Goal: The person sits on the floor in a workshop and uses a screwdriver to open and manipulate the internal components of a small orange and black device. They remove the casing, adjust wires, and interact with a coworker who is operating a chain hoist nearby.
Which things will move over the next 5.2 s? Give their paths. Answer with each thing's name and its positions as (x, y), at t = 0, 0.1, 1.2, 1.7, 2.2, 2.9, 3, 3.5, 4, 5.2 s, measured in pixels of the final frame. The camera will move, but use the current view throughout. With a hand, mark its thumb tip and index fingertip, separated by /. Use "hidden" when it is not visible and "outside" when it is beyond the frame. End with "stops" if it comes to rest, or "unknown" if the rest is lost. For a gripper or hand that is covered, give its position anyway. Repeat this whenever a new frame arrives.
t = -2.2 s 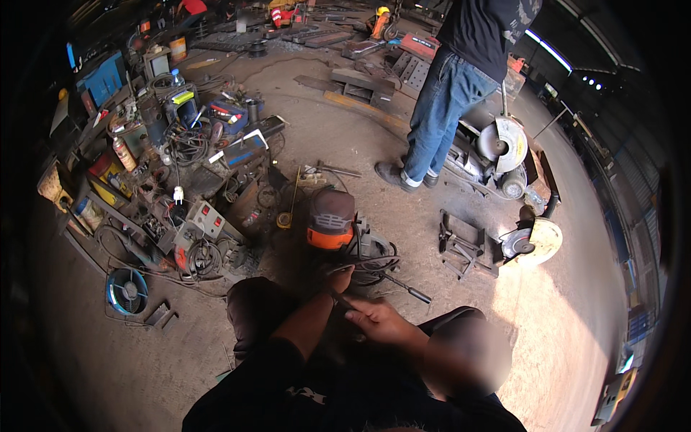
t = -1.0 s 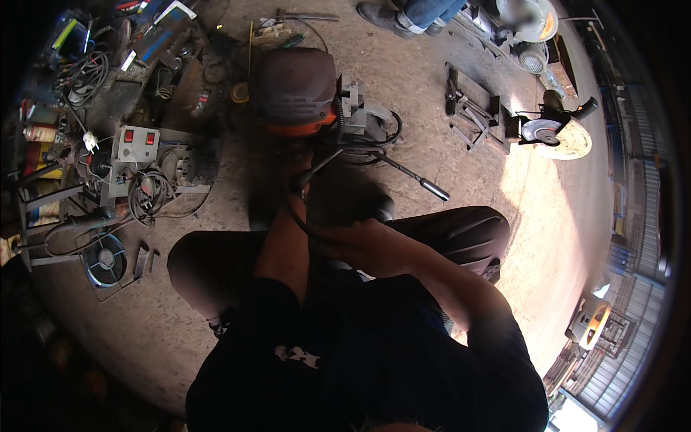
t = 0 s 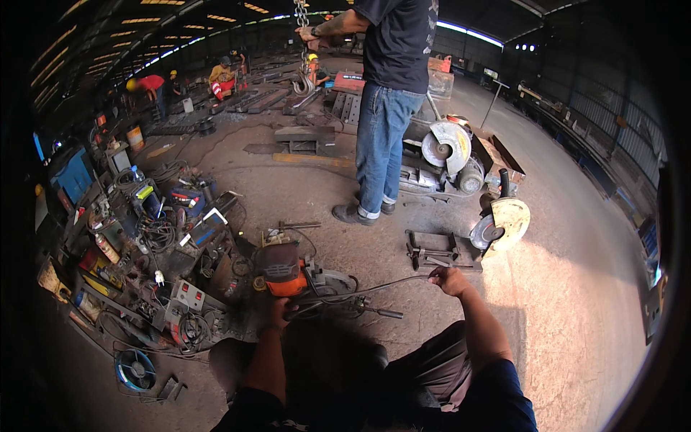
black power cord: (351, 294) (356, 294) (342, 289) (340, 303) (338, 301) (336, 297) (328, 295) (333, 298) (347, 293) (343, 299)
left hand: (300, 306)/(296, 304) (300, 311)/(298, 306) (309, 304)/(306, 302) (317, 300)/(308, 300) (320, 301)/(312, 298) (319, 308)/(315, 302) (309, 305)/(310, 301) (318, 296)/(319, 300) (328, 305)/(323, 295) (328, 301)/(325, 294)
right hand: (430, 280)/(435, 276) (447, 293)/(452, 291) (516, 268)/(518, 264) (417, 338)/(419, 334) (363, 368)/(361, 366) (302, 334)/(298, 327) (296, 317)/(294, 315) (331, 276)/(328, 281) (411, 288)/(411, 283) (342, 371)/(341, 366)

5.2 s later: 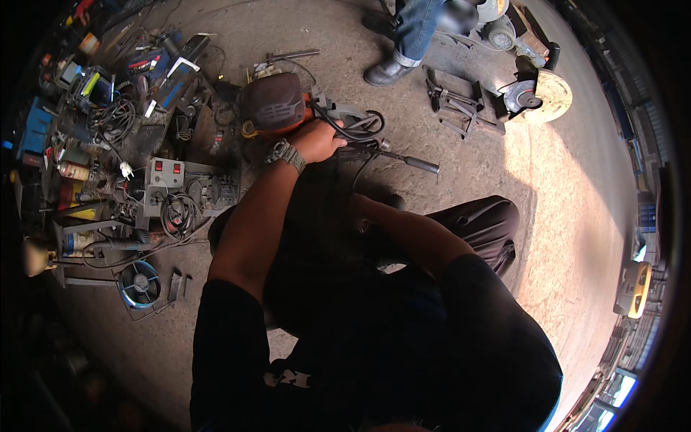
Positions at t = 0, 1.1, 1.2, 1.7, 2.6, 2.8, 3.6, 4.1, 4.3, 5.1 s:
black power cord: (358, 138) (370, 144) (365, 142) (360, 139) (355, 143) (345, 144) (362, 136) (356, 131) (362, 131) (361, 137)
left hand: (344, 144)/(339, 134) (352, 153)/(346, 140) (350, 153)/(344, 140) (329, 155)/(325, 143) (322, 164)/(311, 160) (316, 158)/(307, 152) (351, 145)/(341, 127) (348, 140)/(340, 121) (354, 140)/(355, 123) (358, 134)/(359, 134)
right hand: (355, 225)/(352, 218) (310, 179)/(314, 172) (309, 179)/(313, 172) (309, 180)/(314, 169) (327, 155)/(312, 153) (327, 161)/(326, 169) (379, 146)/(374, 129) (376, 142)/(363, 131) (373, 130)/(364, 132) (365, 128)/(354, 125)

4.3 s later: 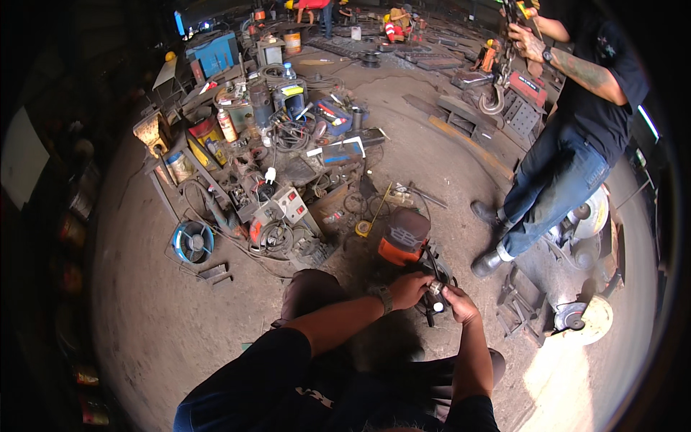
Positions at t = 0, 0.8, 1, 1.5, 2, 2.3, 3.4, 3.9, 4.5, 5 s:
left hand: (426, 288)/(434, 277) (432, 285)/(432, 286) (431, 283)/(426, 291) (428, 280)/(421, 286) (421, 283)/(420, 286) (423, 283)/(423, 286) (431, 285)/(423, 291) (430, 280)/(425, 286) (403, 288)/(401, 282) (408, 315)/(410, 301)
right hand: (443, 289)/(435, 286) (439, 284)/(432, 277) (431, 293)/(429, 284) (428, 299)/(435, 286) (427, 302)/(433, 288) (426, 301)/(435, 289) (435, 280)/(437, 281) (443, 286)/(445, 276) (447, 286)/(448, 264) (449, 285)/(451, 268)

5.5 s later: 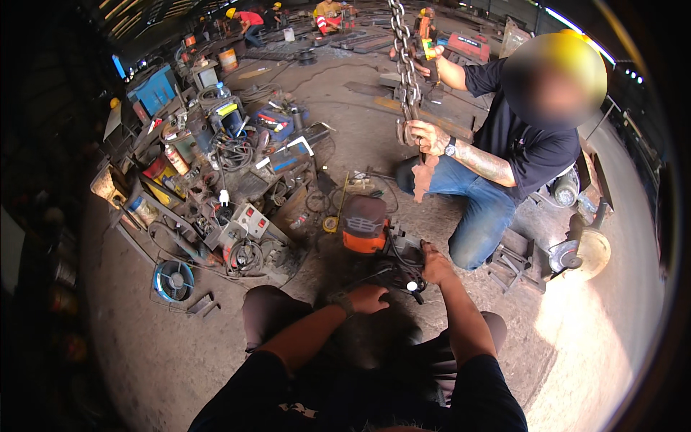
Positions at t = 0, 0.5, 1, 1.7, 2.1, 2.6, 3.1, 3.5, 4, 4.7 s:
left hand: (388, 306)/(387, 292) (379, 307)/(378, 293) (373, 307)/(371, 295) (372, 313)/(371, 301) (374, 312)/(373, 302) (375, 314)/(376, 303) (374, 315)/(374, 305) (372, 316)/(372, 306) stops
right hand: (425, 268)/(424, 239) (428, 265)/(425, 241) (424, 263)/(424, 238) (424, 266)/(424, 238) (423, 266)/(423, 238) (421, 264)/(424, 240) (417, 264)/(423, 241) (414, 265)/(421, 244) stops

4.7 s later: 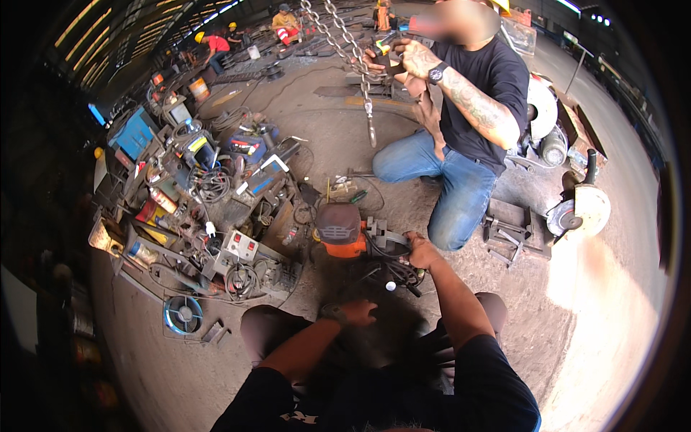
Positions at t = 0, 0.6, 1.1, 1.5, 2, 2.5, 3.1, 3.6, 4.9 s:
left hand: (373, 322)/(374, 308) (382, 338)/(384, 322) (387, 342)/(390, 325) (383, 340)/(384, 324) (381, 341)/(383, 323) (380, 340)/(382, 325) (380, 340)/(382, 324) (382, 336)/(382, 322) (384, 280)/(376, 260)
right hand: (401, 258)/(405, 236) (409, 258)/(410, 235) (410, 259)/(410, 238) (408, 258)/(410, 237) (407, 258)/(408, 237) (406, 259)/(408, 238) (407, 257)/(408, 237) (412, 252)/(411, 236) (409, 270)/(408, 254)

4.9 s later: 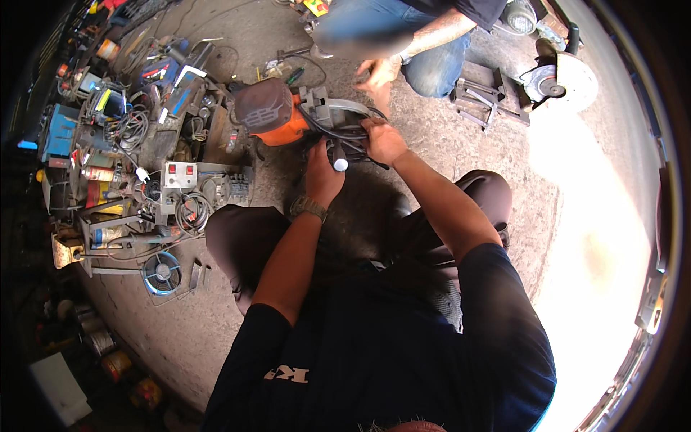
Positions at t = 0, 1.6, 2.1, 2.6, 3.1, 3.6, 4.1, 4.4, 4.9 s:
left hand: (340, 158)/(324, 138) (319, 110)/(319, 99) (327, 109)/(327, 97) (327, 109)/(327, 108) (310, 89)/(294, 76) (261, 86)/(244, 73) (234, 97)/(253, 94) (241, 97)/(260, 93) (240, 100)/(260, 95)
right hand: (367, 141)/(362, 122) (368, 147)/(362, 130) (365, 148)/(359, 129) (363, 148)/(358, 128) (359, 145)/(360, 112) (363, 144)/(364, 114) (374, 142)/(378, 108) (377, 136)/(389, 109) (381, 150)/(376, 136)

